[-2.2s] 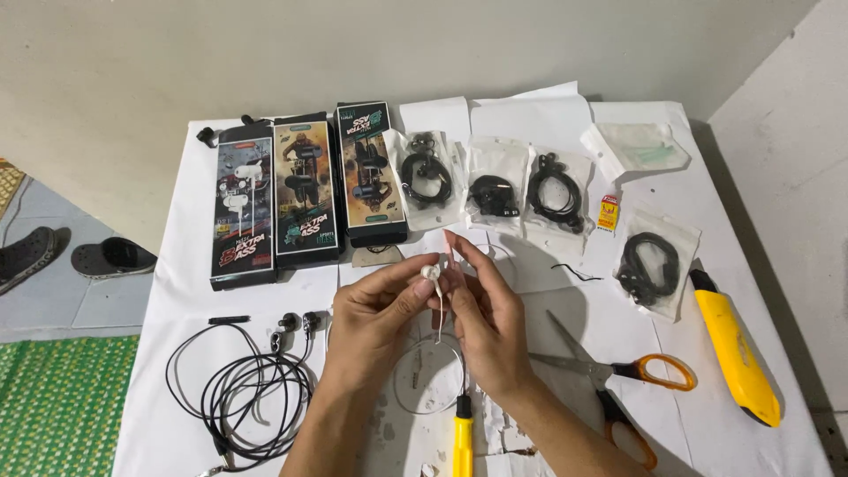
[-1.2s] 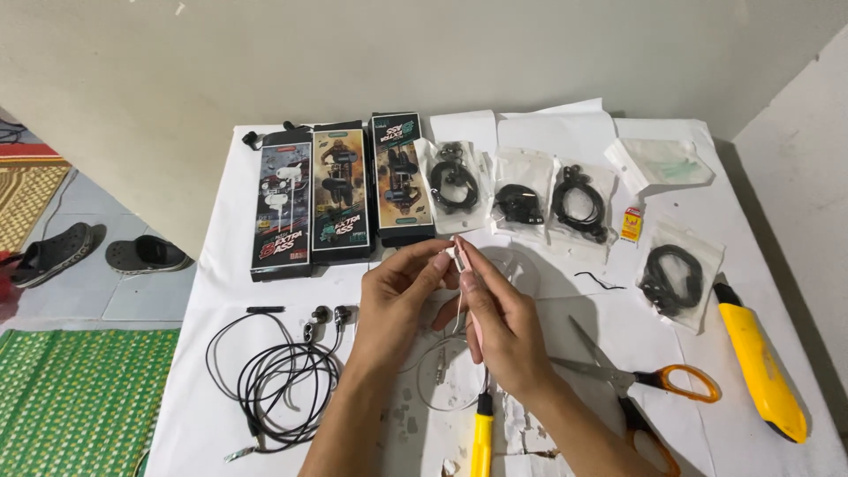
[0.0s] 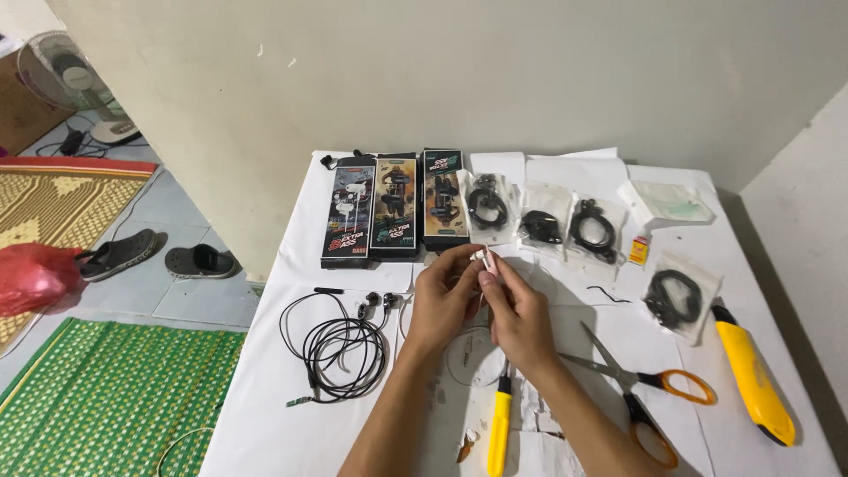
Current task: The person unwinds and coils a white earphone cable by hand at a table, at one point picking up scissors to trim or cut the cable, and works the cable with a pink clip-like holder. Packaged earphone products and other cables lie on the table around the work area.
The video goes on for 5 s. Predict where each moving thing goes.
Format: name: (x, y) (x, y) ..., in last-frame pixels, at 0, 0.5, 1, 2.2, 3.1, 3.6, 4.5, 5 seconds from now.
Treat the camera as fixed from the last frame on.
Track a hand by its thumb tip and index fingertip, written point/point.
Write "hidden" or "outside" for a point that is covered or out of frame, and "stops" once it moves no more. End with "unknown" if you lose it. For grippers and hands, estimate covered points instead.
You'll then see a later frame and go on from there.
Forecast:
white wired earphones: (480, 257) (477, 266) (471, 284) (467, 296) (462, 295) (461, 294) (451, 286) (444, 285)
small pink cutter: (493, 272) (496, 267) (502, 276) (479, 298) (481, 292) (474, 303) (469, 309) (467, 308)
left hand: (481, 267)/(482, 250) (469, 275)/(473, 264) (454, 277)/(460, 269) (465, 309)/(466, 291) (457, 312)/(458, 289) (460, 309)/(459, 290) (452, 298)/(452, 285) (448, 296)/(447, 283)
right hand: (483, 279)/(483, 254) (488, 276)/(483, 254) (490, 281)/(488, 264) (469, 300)/(474, 290) (474, 298)/(477, 286) (467, 307)/(466, 289) (465, 312)/(461, 291) (465, 314)/(460, 292)

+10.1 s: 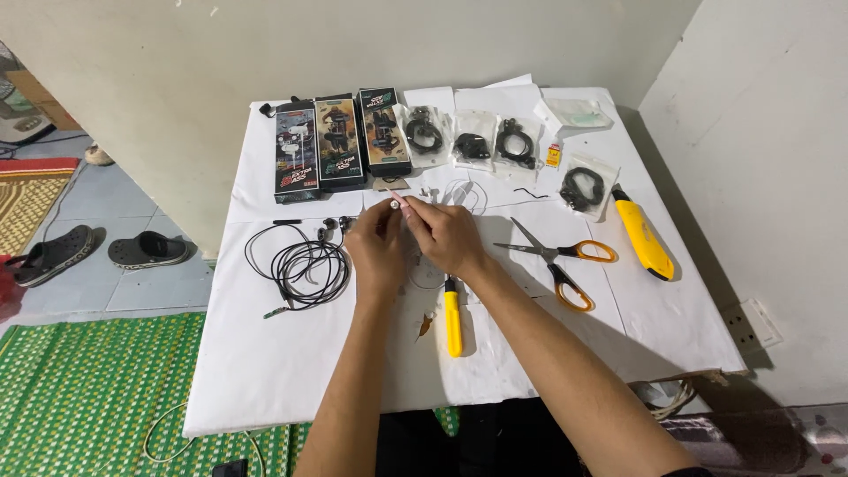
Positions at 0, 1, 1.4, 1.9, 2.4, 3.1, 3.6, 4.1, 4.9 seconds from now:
white wired earphones: (395, 204) (392, 205) (392, 201) (387, 167) (401, 163) (415, 169) (416, 172) (421, 176) (408, 170)
small pink cutter: (405, 205) (404, 206) (405, 205) (442, 179) (440, 190) (433, 190) (434, 194) (443, 198) (433, 194)
left hand: (399, 214)/(396, 202) (397, 213)/(393, 201) (398, 210)/(390, 191) (382, 174)/(377, 156) (395, 170)/(401, 156) (409, 176)/(414, 166) (410, 179)/(418, 167) (417, 183)/(424, 170) (409, 179)/(410, 166)
right hand: (405, 211)/(399, 198) (404, 211)/(399, 199) (401, 209)/(401, 195) (434, 173)/(432, 162) (431, 172)/(431, 157) (430, 181)/(427, 164) (427, 183)/(425, 166) (430, 184)/(432, 173) (428, 184)/(423, 156)

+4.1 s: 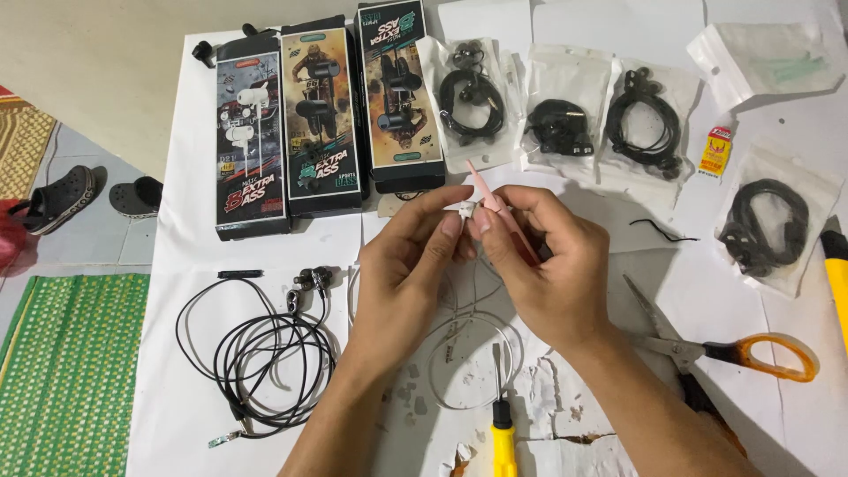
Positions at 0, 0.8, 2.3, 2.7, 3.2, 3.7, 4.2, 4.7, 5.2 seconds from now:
white wired earphones: (465, 209) (440, 194) (438, 193) (443, 180) (448, 185) (454, 190) (450, 196) stops
small pink cutter: (504, 219) (486, 219) (523, 383) stops
yellow utility knife: (839, 285) (839, 285) outside (555, 280) (454, 223) (467, 219) (460, 226) (467, 226) (471, 228)
left hand: (456, 229)/(470, 194) (441, 217)/(444, 182) (431, 214)/(442, 177) (434, 200)/(445, 173) (439, 210)/(452, 175) (445, 213)/(464, 193) (450, 220)/(460, 200) (451, 223)/(451, 181) (455, 226)/(452, 195)
right hand: (481, 227)/(486, 203) (477, 232)/(469, 179) outside (572, 248)/(537, 191) (465, 235)/(448, 167) (467, 237)/(453, 168) (467, 239)/(450, 183) stops

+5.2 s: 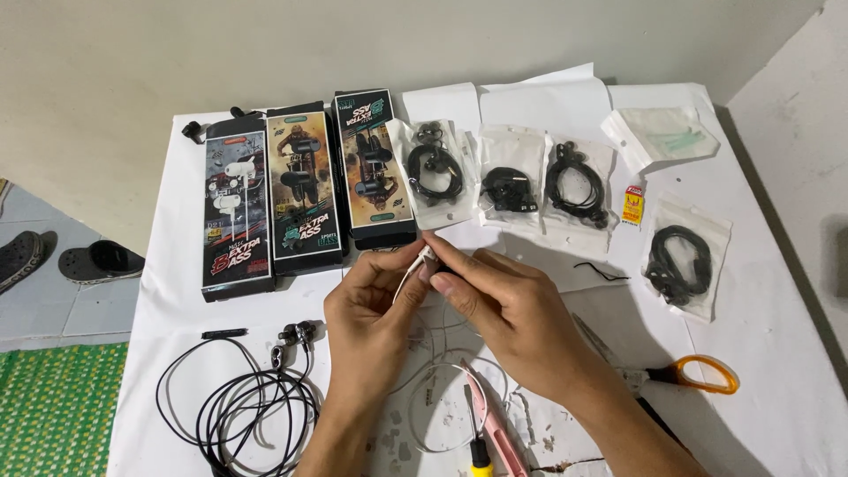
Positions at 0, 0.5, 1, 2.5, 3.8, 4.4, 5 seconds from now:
yellow utility knife: (453, 276) (464, 280) (476, 284) (480, 292) (457, 284) stops
left hand: (430, 279)/(426, 252) (439, 286)/(423, 265) (432, 274)/(430, 241) (414, 266)/(431, 265) (409, 268)/(424, 273) (419, 275)/(426, 276) (415, 276)/(431, 275)

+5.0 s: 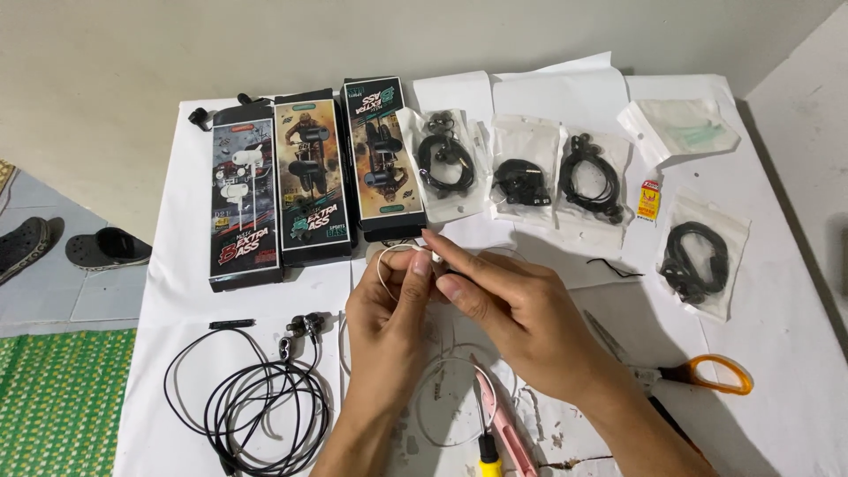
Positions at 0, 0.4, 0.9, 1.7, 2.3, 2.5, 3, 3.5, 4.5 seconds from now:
white wired earphones: (432, 254) (436, 252) (419, 253) (413, 255) (425, 252) (426, 253) (416, 257) (416, 257) (431, 248)
yellow utility knife: (461, 278) (465, 273) hidden hidden (452, 274) (454, 276) hidden hidden (495, 284)
left hand: (423, 267)/(440, 266) (428, 268)/(439, 265) (429, 269)/(436, 269) (428, 270)/(432, 271) (419, 263)/(425, 270) (419, 263)/(427, 268) (428, 275)/(420, 270) (430, 275)/(422, 268) (431, 262)/(426, 228)
right hand: (446, 294)/(427, 239) (447, 290)/(433, 228) (437, 283)/(423, 234) (430, 279)/(422, 237) (427, 286)/(422, 227) (431, 284)/(423, 230) (429, 283)/(419, 240) (434, 274)/(424, 237) (448, 283)/(443, 220)

